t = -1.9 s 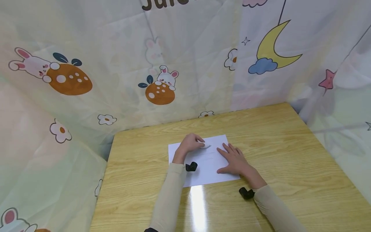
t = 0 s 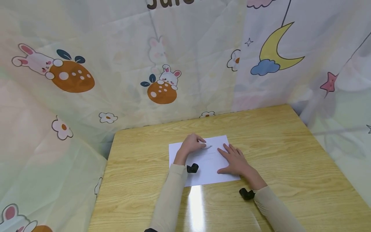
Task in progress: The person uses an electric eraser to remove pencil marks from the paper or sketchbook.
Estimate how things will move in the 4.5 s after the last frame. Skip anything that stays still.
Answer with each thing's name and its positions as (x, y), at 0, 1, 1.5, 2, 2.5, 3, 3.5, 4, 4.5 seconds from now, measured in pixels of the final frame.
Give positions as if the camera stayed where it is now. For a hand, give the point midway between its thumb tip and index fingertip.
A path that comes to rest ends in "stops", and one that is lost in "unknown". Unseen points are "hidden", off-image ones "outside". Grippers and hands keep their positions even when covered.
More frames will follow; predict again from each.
white electric eraser: (203, 144) (180, 156) (180, 156) (181, 154) stops
left hand: (207, 145) (185, 155) stops

